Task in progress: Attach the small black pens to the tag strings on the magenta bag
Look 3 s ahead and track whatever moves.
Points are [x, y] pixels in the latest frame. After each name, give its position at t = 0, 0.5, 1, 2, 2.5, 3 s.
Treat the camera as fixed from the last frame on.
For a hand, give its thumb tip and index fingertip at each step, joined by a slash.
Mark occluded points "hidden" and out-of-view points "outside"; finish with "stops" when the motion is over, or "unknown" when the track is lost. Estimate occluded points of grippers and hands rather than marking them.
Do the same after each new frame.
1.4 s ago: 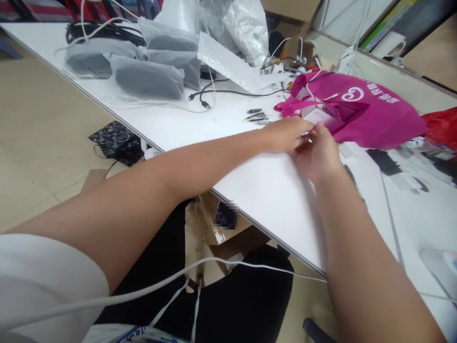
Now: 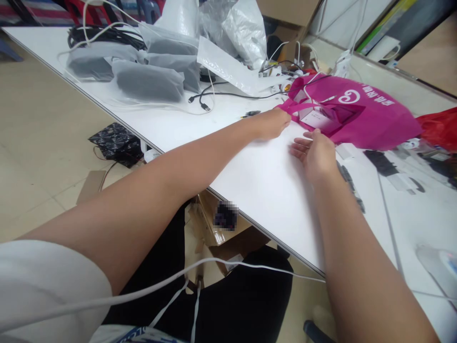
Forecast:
right hand: [311, 124]/[306, 134] [312, 125]/[306, 134] [314, 127]/[306, 132] [314, 126]/[303, 134] [323, 152]/[334, 148] [323, 169]/[327, 158]

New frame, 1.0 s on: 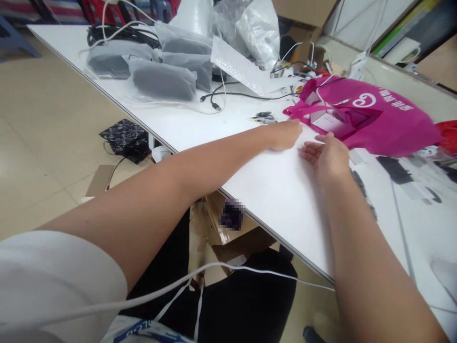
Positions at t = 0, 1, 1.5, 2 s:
left hand: [292, 141]/[295, 146] [280, 128]/[283, 135] [275, 126]/[282, 130] [283, 126]/[286, 117]
right hand: [326, 130]/[317, 135] [326, 129]/[314, 137] [335, 156]/[346, 152] [333, 174]/[338, 162]

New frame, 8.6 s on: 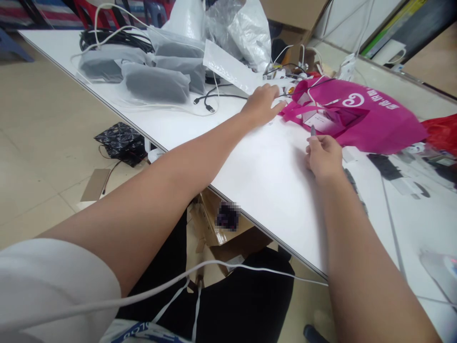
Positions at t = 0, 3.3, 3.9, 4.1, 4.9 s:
small dark gray pen: [313, 136] [302, 128] [312, 129] hidden hidden
left hand: [286, 105]/[281, 107] [286, 89]/[284, 95] [271, 126]/[280, 122] [285, 111]/[284, 106] unknown
right hand: [305, 132]/[311, 140] [291, 127]/[298, 140] [303, 125]/[303, 138] [303, 128]/[303, 139] [299, 127]/[302, 137]

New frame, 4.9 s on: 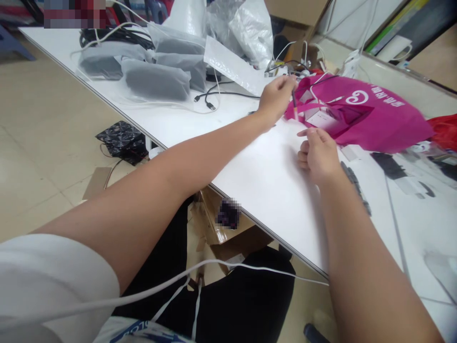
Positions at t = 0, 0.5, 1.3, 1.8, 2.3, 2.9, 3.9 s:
small dark gray pen: hidden hidden [319, 141] [315, 140] [312, 139] [308, 137] hidden
right hand: [301, 125]/[304, 135] [309, 129]/[309, 135] [317, 136]/[329, 124] [318, 135]/[322, 124] [306, 140]/[313, 134] [322, 126]/[309, 131] [323, 129]/[314, 136]

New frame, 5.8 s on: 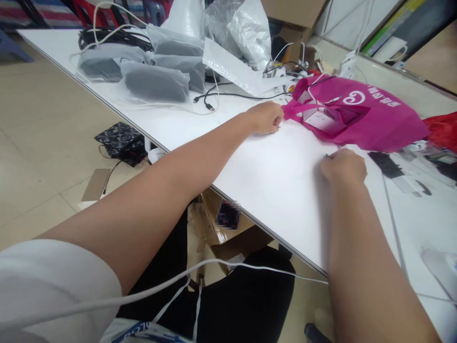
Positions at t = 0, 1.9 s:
small dark gray pen: [329, 157] [317, 138]
left hand: [271, 131]/[277, 133] [316, 110]/[307, 118]
right hand: [323, 165]/[329, 158] [304, 119]/[311, 133]

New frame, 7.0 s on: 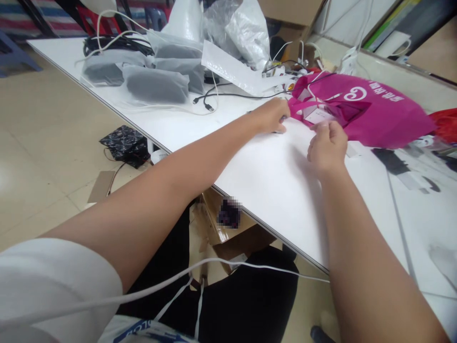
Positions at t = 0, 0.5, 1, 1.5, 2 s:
small dark gray pen: hidden hidden hidden [320, 152] [311, 146]
left hand: [292, 132]/[289, 134] [292, 125]/[290, 130] [271, 135]/[284, 125] [284, 130]/[288, 125] [316, 146]/[319, 136]

